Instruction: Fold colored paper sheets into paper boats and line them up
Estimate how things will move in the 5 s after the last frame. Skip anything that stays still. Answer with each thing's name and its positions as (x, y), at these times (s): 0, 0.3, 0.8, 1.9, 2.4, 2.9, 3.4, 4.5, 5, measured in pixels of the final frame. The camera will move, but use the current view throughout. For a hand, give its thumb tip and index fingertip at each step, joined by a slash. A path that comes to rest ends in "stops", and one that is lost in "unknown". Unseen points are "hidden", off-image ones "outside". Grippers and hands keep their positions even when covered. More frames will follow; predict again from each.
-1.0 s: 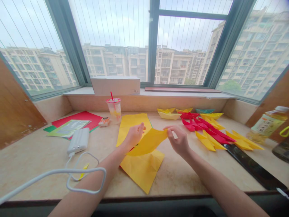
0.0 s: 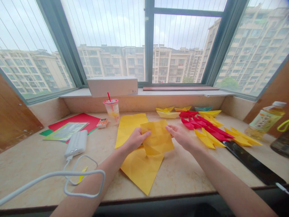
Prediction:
yellow paper sheet: (157, 137) (158, 138) (158, 138) (160, 133) (160, 125) (159, 119) (158, 116) (158, 121) (161, 128)
left hand: (153, 132)/(155, 131) (153, 130)/(154, 130) (150, 127)/(149, 125) (149, 128)/(149, 128) (149, 126)/(151, 129) (150, 131)/(151, 134) (150, 128)/(150, 130) (152, 128)/(151, 126) (154, 132)/(154, 132)
right hand: (165, 128)/(161, 129) (165, 130)/(160, 128) (170, 130)/(165, 128) (170, 125)/(166, 123) (171, 124)/(168, 122) (171, 123)/(167, 121) (170, 124)/(168, 121) (166, 127)/(165, 123) (167, 128)/(165, 122)

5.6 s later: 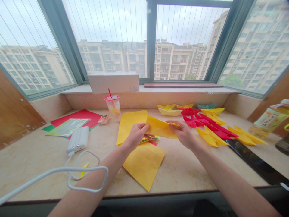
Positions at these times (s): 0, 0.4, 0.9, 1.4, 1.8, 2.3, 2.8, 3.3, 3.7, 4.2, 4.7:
yellow paper sheet: (161, 127) (159, 129) (159, 130) (158, 128) (160, 127) (164, 131) (160, 149) (160, 140) (160, 142) (160, 144) (160, 142)
left hand: (152, 126)/(154, 127) (148, 121)/(153, 126) (150, 122)/(151, 126) (149, 122)/(150, 125) (153, 124)/(152, 126) (161, 135)/(161, 137) (165, 144)/(162, 148) (164, 138)/(165, 139) (166, 141)/(165, 143) (166, 140)/(166, 140) (162, 133)/(166, 133)
right hand: (169, 127)/(166, 123) (171, 134)/(164, 131) (171, 134)/(164, 132) (165, 128)/(163, 120) (169, 123)/(168, 120) (173, 120)/(172, 120) (163, 133)/(161, 132) (162, 131)/(159, 135) (163, 131)/(158, 135) (162, 133)/(159, 132) (161, 134)/(157, 127)

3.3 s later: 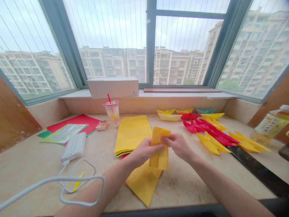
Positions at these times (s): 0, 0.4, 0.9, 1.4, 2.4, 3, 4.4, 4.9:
yellow paper sheet: (160, 148) (160, 150) (160, 153) (160, 150) (161, 136) (160, 134) (157, 143) (160, 141)
left hand: (165, 146)/(166, 147) (166, 149)/(166, 151) (166, 147)/(166, 148) (162, 140)/(166, 140) (159, 138)/(158, 138) (163, 140)/(161, 138) (163, 142)/(164, 142) (159, 136)/(165, 139)
right hand: (162, 138)/(159, 142) (163, 138)/(159, 142) (162, 140)/(159, 139) (162, 142)/(157, 134) (165, 134)/(165, 133) (166, 133)/(163, 139) (162, 147)/(154, 138) (163, 137)/(162, 127)

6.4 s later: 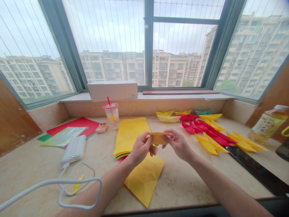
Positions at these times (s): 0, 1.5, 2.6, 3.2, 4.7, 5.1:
yellow paper sheet: (158, 139) (160, 139) (159, 139) (157, 134) (157, 134) (156, 131)
left hand: (155, 135)/(156, 138) (159, 140)/(158, 149) (155, 135)/(155, 145) (156, 137)/(156, 139) (156, 137)/(152, 133) (147, 131)/(150, 131)
right hand: (164, 136)/(163, 135) (162, 138)/(160, 141) (158, 144)/(157, 136) (164, 134)/(158, 138) (166, 133)/(168, 125) (168, 132)/(173, 126)

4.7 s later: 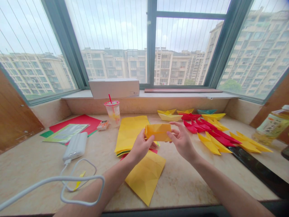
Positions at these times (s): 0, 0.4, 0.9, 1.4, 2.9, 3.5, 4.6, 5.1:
left hand: (157, 135)/(153, 132) (148, 130)/(151, 129) (154, 131)/(158, 133) (153, 131)/(158, 131) (156, 134)/(159, 134) (154, 132)/(156, 131) (157, 135)/(161, 135) (160, 137)/(163, 134)
right hand: (168, 132)/(170, 124) (170, 131)/(175, 124) (167, 134)/(166, 130) (163, 138)/(163, 135) (162, 142)/(156, 138) (162, 143)/(156, 138) (164, 142)/(159, 142) (164, 142)/(157, 141)

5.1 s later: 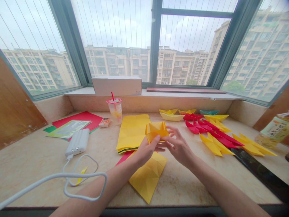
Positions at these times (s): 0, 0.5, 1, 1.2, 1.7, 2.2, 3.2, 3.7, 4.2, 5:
yellow paper sheet: (156, 131) (154, 131) (158, 137) (159, 138) (160, 139) (157, 136) (156, 135) (156, 135) (156, 135) (158, 137)
left hand: (162, 136)/(165, 133) (160, 134)/(164, 135) (162, 141)/(164, 141) (163, 142)/(165, 141) (163, 139)/(164, 141) (159, 135)/(160, 138) (159, 134)/(160, 136) (159, 135)/(160, 136) (159, 134)/(158, 133) (160, 136)/(161, 138)
right hand: (165, 141)/(159, 140) (169, 140)/(163, 133) (165, 138)/(164, 137) (165, 139)/(163, 138) (164, 144)/(159, 139) (165, 145)/(159, 135) (168, 144)/(159, 132) (169, 140)/(161, 134) (170, 138)/(164, 135) (168, 140)/(162, 137)

